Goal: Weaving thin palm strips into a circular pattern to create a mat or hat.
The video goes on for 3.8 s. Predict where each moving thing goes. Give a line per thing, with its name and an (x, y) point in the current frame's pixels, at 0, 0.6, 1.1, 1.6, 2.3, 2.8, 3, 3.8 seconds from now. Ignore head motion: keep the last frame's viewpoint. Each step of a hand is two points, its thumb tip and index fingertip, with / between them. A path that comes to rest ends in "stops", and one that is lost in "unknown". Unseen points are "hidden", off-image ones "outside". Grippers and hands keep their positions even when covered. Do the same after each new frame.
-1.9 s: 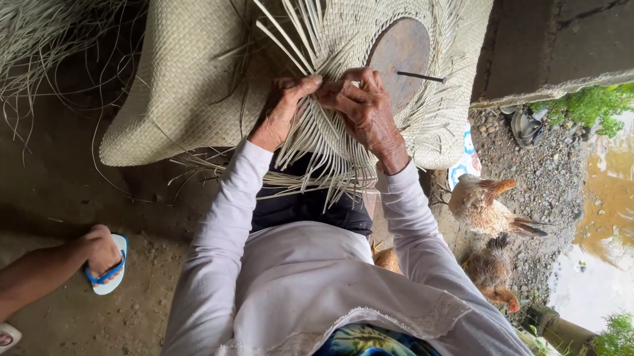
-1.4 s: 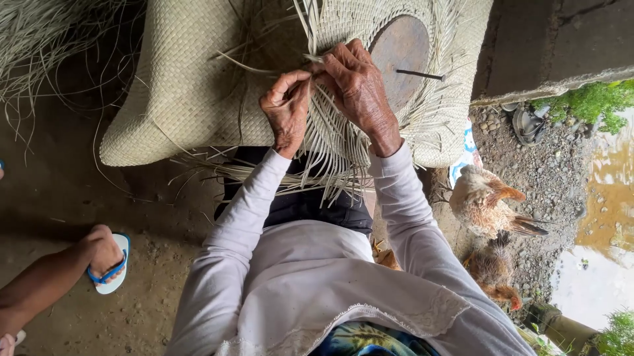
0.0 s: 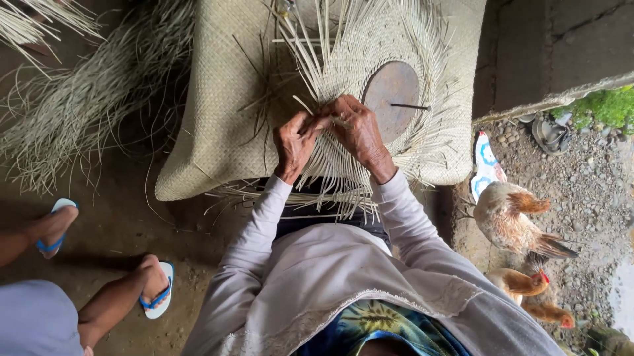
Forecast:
left hand: (323, 122)/(319, 120) (320, 122)/(314, 119) (311, 114)/(300, 126) (310, 120)/(309, 125) (310, 123)/(312, 128) (317, 122)/(313, 124) (317, 116)/(309, 128) (318, 117)/(315, 122)
right hand: (318, 118)/(325, 117) (299, 160)/(309, 157) (309, 132)/(326, 131) (326, 111)/(336, 122) (313, 108)/(317, 111) (309, 104)/(317, 104) (311, 102)/(317, 100) (318, 109)/(320, 111)

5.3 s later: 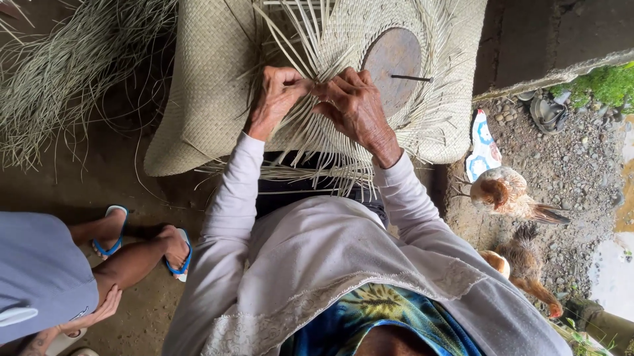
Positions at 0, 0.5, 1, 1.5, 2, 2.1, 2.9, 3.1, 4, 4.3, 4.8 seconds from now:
left hand: (312, 83)/(307, 92) (309, 83)/(305, 92) (310, 85)/(305, 96) (311, 81)/(313, 91) (310, 83)/(308, 88) (315, 81)/(312, 89) (310, 89)/(315, 78) (317, 78)/(314, 79) (313, 77)/(308, 86) (302, 76)/(298, 88) (310, 81)/(307, 89)
right hand: (309, 109)/(317, 98) (321, 89)/(332, 93) (319, 79)/(321, 68) (316, 89)/(316, 87) (318, 60)/(317, 54) (319, 67)/(315, 63) (320, 70)/(325, 74) (326, 83)/(321, 84) (310, 108)/(310, 93) (312, 102)/(324, 92) (328, 70)/(334, 77)

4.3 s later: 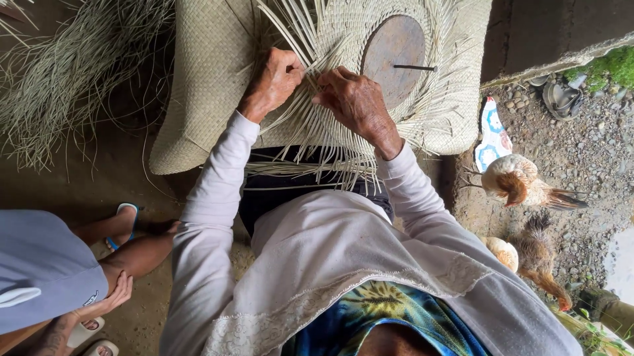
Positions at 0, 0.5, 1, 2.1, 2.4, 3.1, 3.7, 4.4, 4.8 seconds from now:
left hand: (301, 70)/(297, 83) (310, 75)/(306, 84) (304, 77)/(301, 84) (321, 66)/(315, 78) (312, 71)/(303, 83) (315, 68)/(312, 59) (320, 62)/(310, 74) (312, 60)/(296, 79) (310, 66)/(306, 75)
right hand: (311, 97)/(323, 86) (326, 63)/(333, 70) (315, 56)/(320, 58) (321, 59)/(321, 61) (323, 44)/(321, 44) (320, 64)/(315, 55) (308, 98)/(307, 98) (315, 69)/(326, 80) (323, 50)/(334, 42)

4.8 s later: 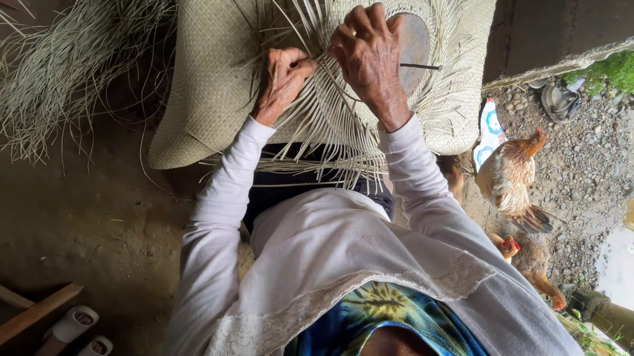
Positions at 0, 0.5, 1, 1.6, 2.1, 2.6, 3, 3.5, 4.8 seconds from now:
circular woven palm-strip piece: (367, 63) (368, 62) (363, 63) (364, 60) (368, 62) (366, 64) (367, 67) (360, 78) (362, 81)
left hand: (315, 63)/(311, 72) (310, 62)/(309, 71) (322, 60)/(308, 73) (325, 58)/(317, 65) (323, 54)/(301, 65) (326, 55)/(310, 72) (327, 109)/(328, 123) (326, 115)/(321, 118) (321, 118)/(325, 126)
right hand: (329, 47)/(341, 40) (312, 52)/(322, 52) (314, 38)/(320, 38) (324, 35)/(325, 39) (345, 95)/(345, 89) (411, 49)/(399, 79) (407, 52)/(401, 74) (364, 99)/(367, 104) (325, 133)/(342, 131)

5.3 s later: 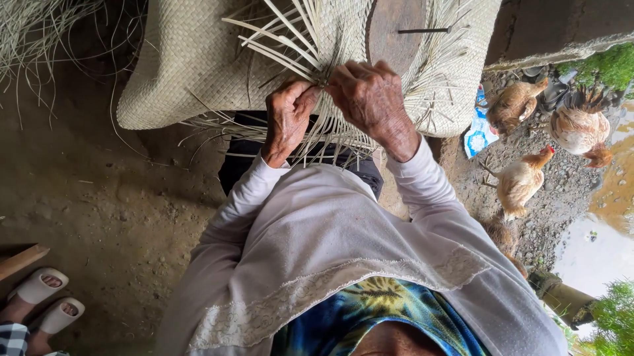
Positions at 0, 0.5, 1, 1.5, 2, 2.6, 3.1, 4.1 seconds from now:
left hand: (317, 88)/(316, 93) (316, 87)/(314, 92) (317, 84)/(318, 88) (319, 83)/(318, 80) (320, 82)/(319, 87) (321, 82)/(315, 89) (317, 78)/(316, 101) (321, 87)/(311, 79)
right hand: (329, 84)/(340, 89) (323, 74)/(325, 71) (325, 83)/(319, 84) (315, 65)/(317, 63) (319, 69)/(316, 61) (309, 69)/(325, 61) (326, 83)/(331, 82) (317, 80)/(319, 76)

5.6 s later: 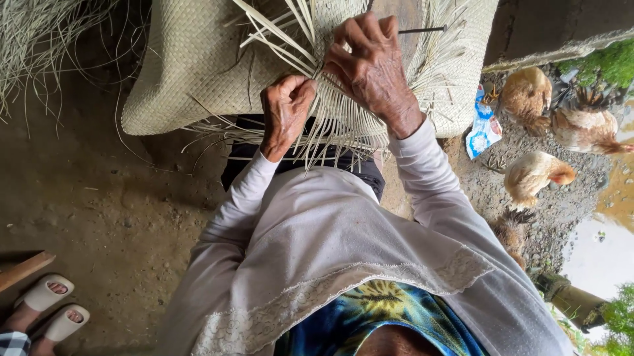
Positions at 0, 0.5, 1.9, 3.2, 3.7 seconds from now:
circular woven palm-strip piece: (363, 44) (358, 33) (357, 37) (357, 31) (355, 31)
left hand: (312, 82)/(311, 88) (310, 86)/(309, 91) (317, 75)/(314, 71) (318, 69)/(308, 63) (310, 68)/(307, 83)
right hand: (327, 52)/(340, 54) (307, 69)/(307, 61) (308, 47)/(308, 50) (311, 60)/(306, 53) (303, 96)/(311, 93)

